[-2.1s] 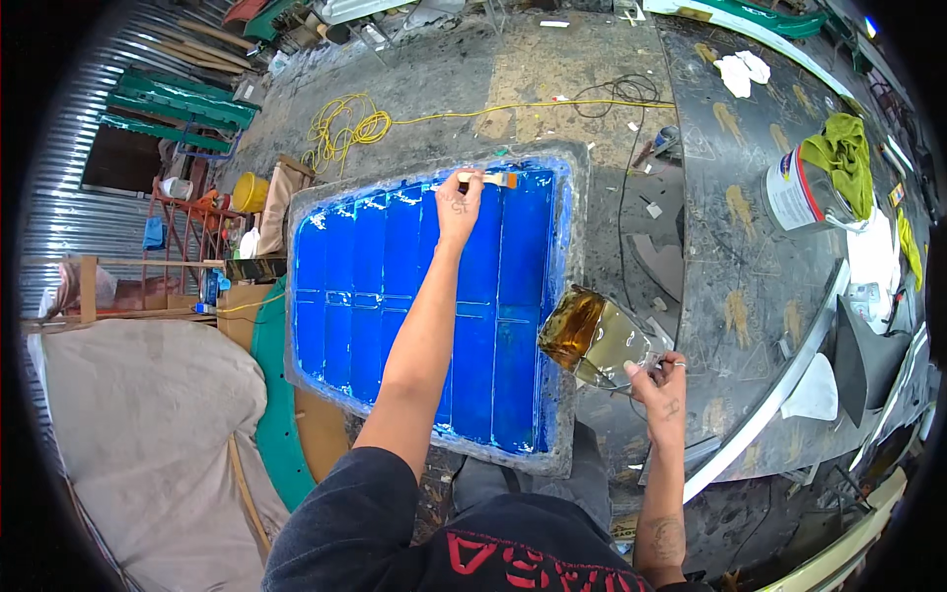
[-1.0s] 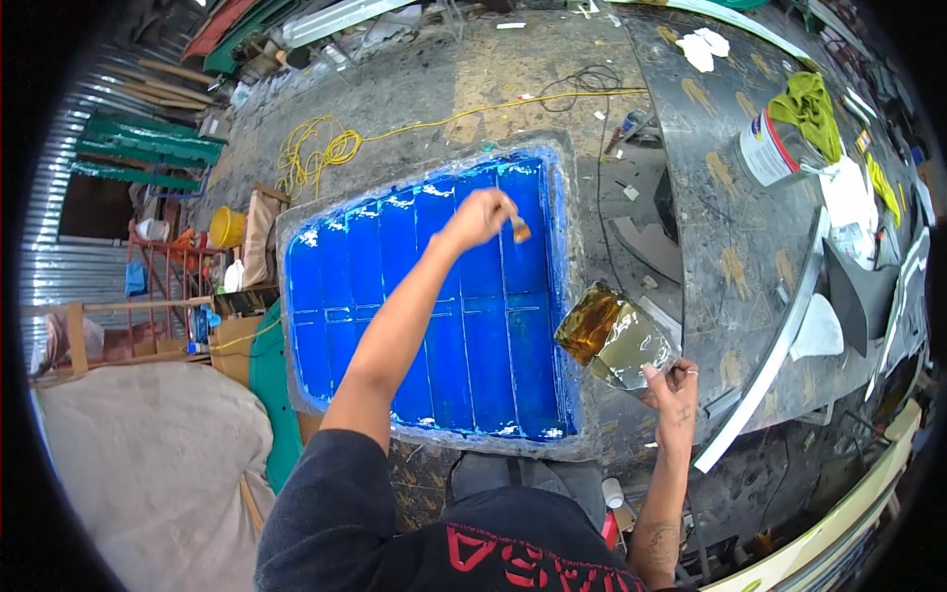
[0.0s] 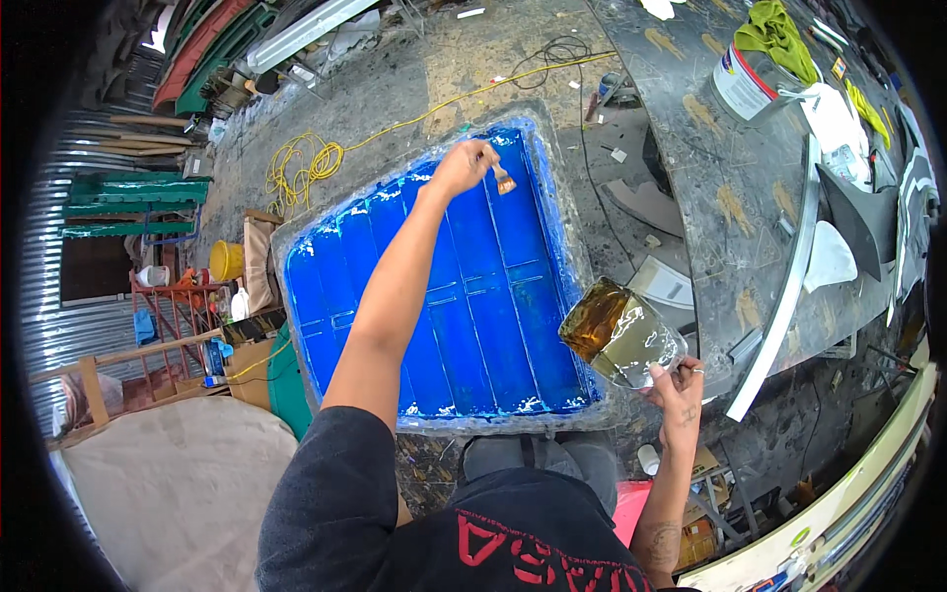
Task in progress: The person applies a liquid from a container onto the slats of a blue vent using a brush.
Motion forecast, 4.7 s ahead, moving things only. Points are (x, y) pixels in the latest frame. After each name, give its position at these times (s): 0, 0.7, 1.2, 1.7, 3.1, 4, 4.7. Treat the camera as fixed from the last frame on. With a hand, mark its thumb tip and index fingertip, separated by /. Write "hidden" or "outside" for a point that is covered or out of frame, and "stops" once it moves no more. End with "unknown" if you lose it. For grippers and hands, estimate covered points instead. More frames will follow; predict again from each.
small wooden-handled paintbrush: (496, 169) (504, 232) (492, 192) (493, 224) (449, 270) (468, 273) (463, 266)
clear plastic container of amber liquid: (621, 336) (629, 319) (639, 303) (633, 292) (507, 298) (608, 391) (655, 410)
left hand: (493, 157)/(493, 159) (502, 247)/(510, 238) (493, 211)/(500, 197) (488, 219)/(491, 218) (443, 265)/(451, 262) (463, 285)/(472, 279) (457, 268)/(468, 267)
right hand: (656, 368)/(674, 356) (664, 349)/(683, 335) (675, 325)/(691, 308) (671, 309)/(684, 288) (519, 314)/(564, 310) (631, 435)/(655, 422) (677, 453)/(697, 440)

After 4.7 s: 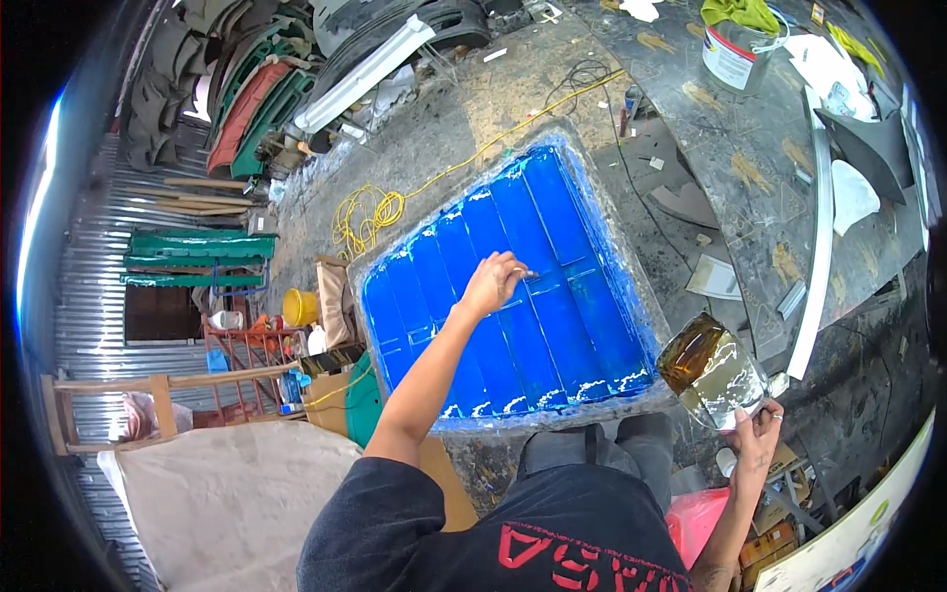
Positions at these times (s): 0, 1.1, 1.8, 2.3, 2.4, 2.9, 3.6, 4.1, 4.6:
small wooden-handled paintbrush: (522, 272) (512, 235) (517, 275) (523, 285) (508, 290) (528, 273) (535, 267) (507, 197) (516, 212)
clear plastic container of amber liquid: (713, 373) (693, 427) (695, 423) (691, 422) (690, 422) (690, 420) (695, 423) (689, 420) (689, 417)
left hand: (516, 274)/(527, 272) (503, 231)/(507, 232) (511, 273)/(512, 273) (517, 291)/(520, 285) (501, 295)/(503, 289) (522, 270)/(526, 268) (532, 264)/(540, 268) (513, 212)/(515, 202) (509, 203)/(513, 204)
right hand: (741, 411)/(760, 398) (716, 478)/(729, 468) (717, 477)/(732, 463) (713, 475)/(729, 462) (712, 475)/(728, 462) (714, 475)/(729, 461) (716, 475)/(733, 463) (711, 469)/(728, 459) (711, 467)/(731, 455)

